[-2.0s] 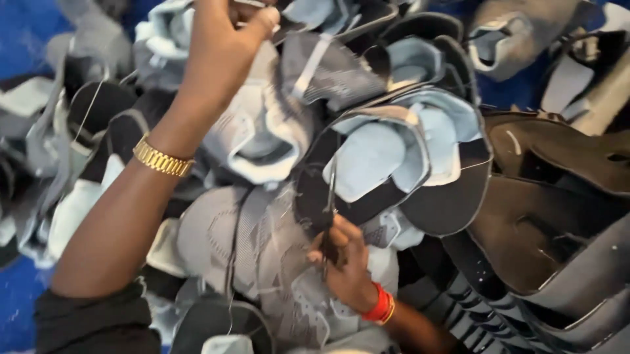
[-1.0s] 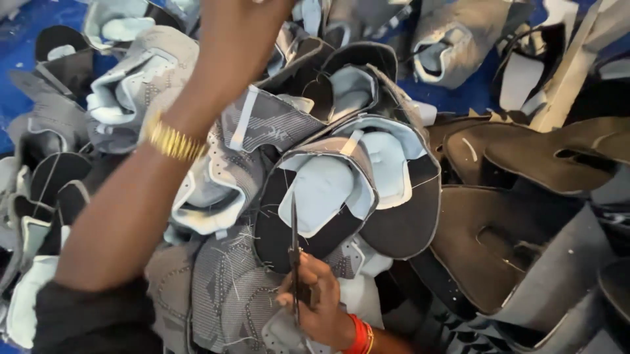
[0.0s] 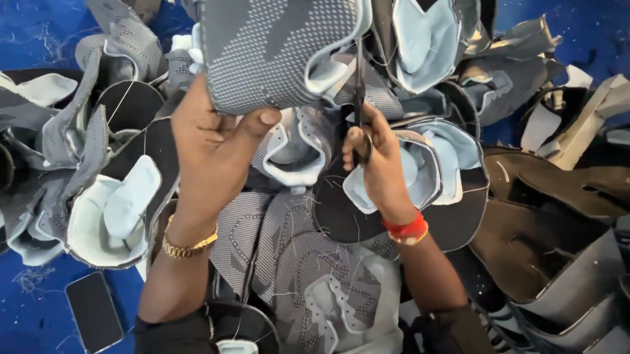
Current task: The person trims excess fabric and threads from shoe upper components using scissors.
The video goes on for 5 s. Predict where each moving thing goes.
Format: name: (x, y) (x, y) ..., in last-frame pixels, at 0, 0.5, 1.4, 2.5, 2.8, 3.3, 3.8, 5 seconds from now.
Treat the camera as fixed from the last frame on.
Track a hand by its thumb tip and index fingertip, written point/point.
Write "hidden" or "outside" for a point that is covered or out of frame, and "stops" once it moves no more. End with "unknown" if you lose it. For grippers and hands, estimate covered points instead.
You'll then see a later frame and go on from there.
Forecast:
black-handled scissors: (360, 108) (364, 103) (347, 235) (319, 237) (324, 238) (311, 231) (309, 233) (340, 241)
grey knit shoe upper with pale blue lining: (281, 49) (267, 61) (287, 161) (284, 158) (287, 161) (284, 153) (283, 157) (274, 171)
left hand: (266, 115)/(245, 71) (266, 130)/(245, 86) (246, 152)/(233, 133) (284, 167)/(269, 172) (258, 173)/(246, 174) (262, 179)/(248, 180) (256, 177)/(246, 179) (292, 264)/(298, 245)
right hand: (359, 132)/(345, 110) (355, 144)/(367, 104) (383, 287)/(342, 234) (363, 274)/(319, 244) (370, 272)/(324, 240) (361, 259)/(315, 233) (354, 267)/(313, 236) (333, 263)/(350, 218)

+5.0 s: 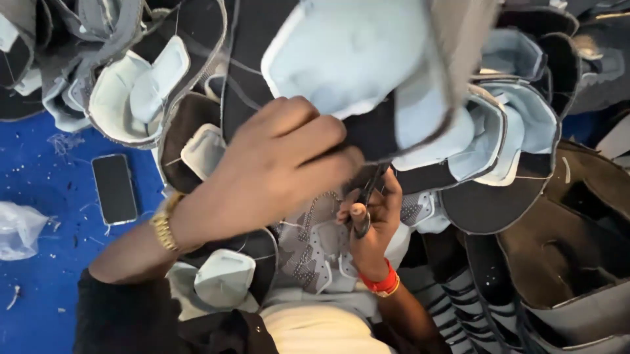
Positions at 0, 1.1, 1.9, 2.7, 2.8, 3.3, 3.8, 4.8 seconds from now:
black-handled scissors: (369, 189) (322, 181) (324, 176) (325, 171) (327, 173) (325, 178) (327, 182) (314, 163)
grey knit shoe upper with pale blue lining: (354, 69) (328, 78) stops
left hand: (336, 183)/(355, 161) (274, 121)/(284, 109) (285, 126)/(283, 119) (289, 129)/(275, 95) (284, 120)/(278, 100) (267, 97)/(261, 92) (286, 116)/(276, 112) (287, 110)/(277, 113)
right hand: (357, 207)/(386, 170) (353, 225)/(328, 186) (363, 220)/(328, 186) (358, 217)/(329, 180) (368, 215)/(338, 179) (367, 218)/(332, 186) (366, 220)/(337, 186) (348, 207)/(324, 169)

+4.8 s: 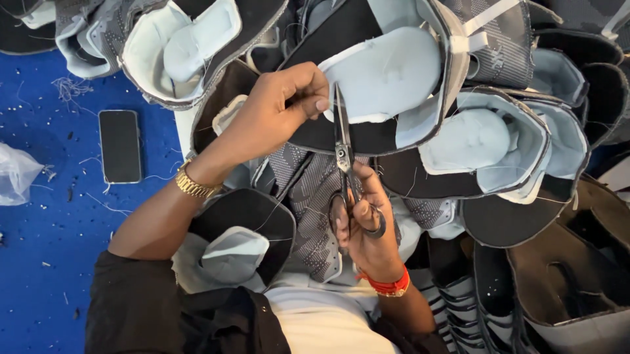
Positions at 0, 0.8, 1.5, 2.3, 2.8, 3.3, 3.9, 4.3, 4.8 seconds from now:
black-handled scissors: (344, 157) (354, 195) (395, 154) (393, 156) (387, 155) (385, 153) (385, 149) (393, 148) (389, 156)
left hand: (326, 101)/(315, 102) (373, 89)/(405, 57) (370, 81)/(381, 67) (371, 76)/(376, 66) (376, 79)/(378, 69) (375, 78)/(377, 68) (370, 79)/(382, 65) (375, 82)/(388, 63) (375, 84)/(380, 70)
right hand: (375, 205)/(350, 166) (366, 253)/(359, 202) (424, 207)/(400, 165) (431, 210)/(398, 168) (410, 210)/(391, 167) (401, 206)/(385, 165) (401, 200)/(384, 160) (418, 200)/(393, 156) (422, 213)/(391, 167)

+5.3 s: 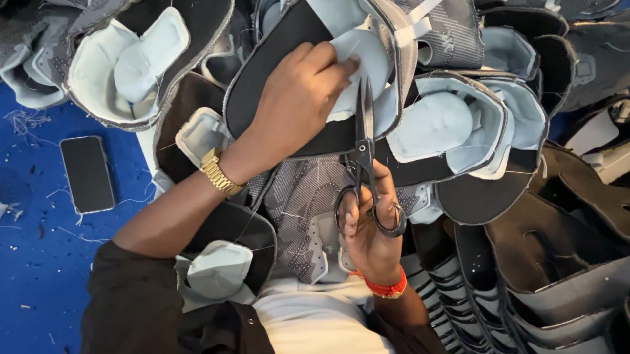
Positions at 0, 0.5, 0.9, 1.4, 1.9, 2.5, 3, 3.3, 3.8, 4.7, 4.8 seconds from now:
grey knit shoe upper with pale blue lining: (325, 73) (328, 70) (331, 71) (330, 70) (329, 72) (332, 71) (333, 71) (334, 74) (339, 79) (339, 79) (341, 93)
left hand: (345, 83)/(354, 60) (332, 75)/(339, 58) (332, 68)/(335, 58) (344, 80)/(357, 72) (337, 69)/(341, 64) (337, 74)/(345, 63) (341, 70)/(349, 59) (343, 69)/(347, 56) (313, 131)/(323, 118) (345, 167)/(323, 156) (351, 110)/(348, 64)
right hand: (392, 199)/(365, 164) (388, 196)/(359, 159) (389, 190)/(358, 156) (394, 192)/(363, 158) (392, 188)/(360, 156) (394, 188)/(362, 156) (390, 187)/(359, 155) (380, 201)/(358, 171) (377, 207)/(372, 172) (368, 196)/(371, 169) (365, 199)/(369, 171)

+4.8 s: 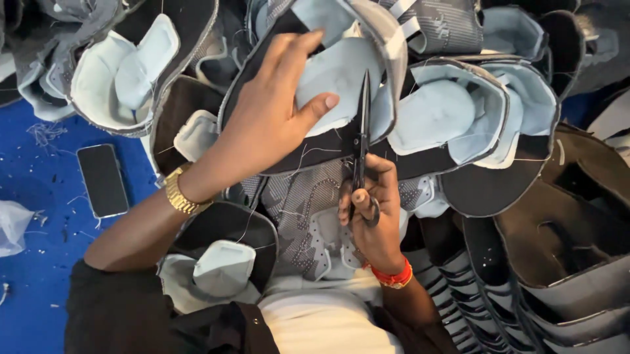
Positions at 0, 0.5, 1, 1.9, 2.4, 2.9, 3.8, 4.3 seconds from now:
black-handled scissors: (360, 146) (371, 161) (361, 163) (341, 182) (328, 173) (333, 187) (309, 181) (344, 185)
grey knit shoe upper with pale blue lining: (317, 84) (314, 81) (323, 70) (316, 58) (316, 57) (312, 51) (319, 59) (325, 56)
left hand: (336, 100)/(329, 51) (284, 129)/(299, 128) (294, 147)/(313, 105) (308, 104)/(304, 98) (292, 83)/(281, 82) (282, 116)/(281, 76) (285, 110)/(272, 108) (294, 108)/(290, 50)
right hand: (360, 192)/(365, 161) (349, 199)/(374, 173) (341, 205)/(366, 178) (338, 236)/(344, 176) (372, 219)/(333, 176) (378, 231)/(340, 186) (339, 231)/(311, 183) (333, 227)/(356, 180)

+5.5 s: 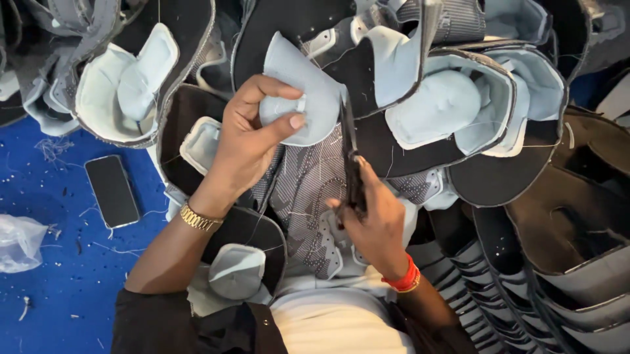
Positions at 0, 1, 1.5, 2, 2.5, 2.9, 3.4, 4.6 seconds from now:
black-handled scissors: (351, 162) (387, 145) (371, 146) (386, 157) (369, 160) (467, 150) (401, 143) (350, 178)
grey knit shoe upper with pale blue lining: (330, 54) (317, 39) (314, 33) outside (288, 75) (371, 91) (283, 125) (244, 101)
left hand: (304, 126)/(297, 101) (316, 131)/(262, 40) (287, 127)/(297, 125) (278, 57)/(305, 15) (296, 94)/(306, 53) (318, 162)/(355, 145) (372, 164)/(358, 117) (334, 159)/(335, 121)
right hand: (335, 206)/(369, 162) (358, 184)/(382, 151) (346, 182)/(369, 144) (356, 195)/(378, 159) (354, 173)/(361, 140) (410, 170)/(435, 138) (355, 175)/(388, 139) (322, 212)/(348, 166)

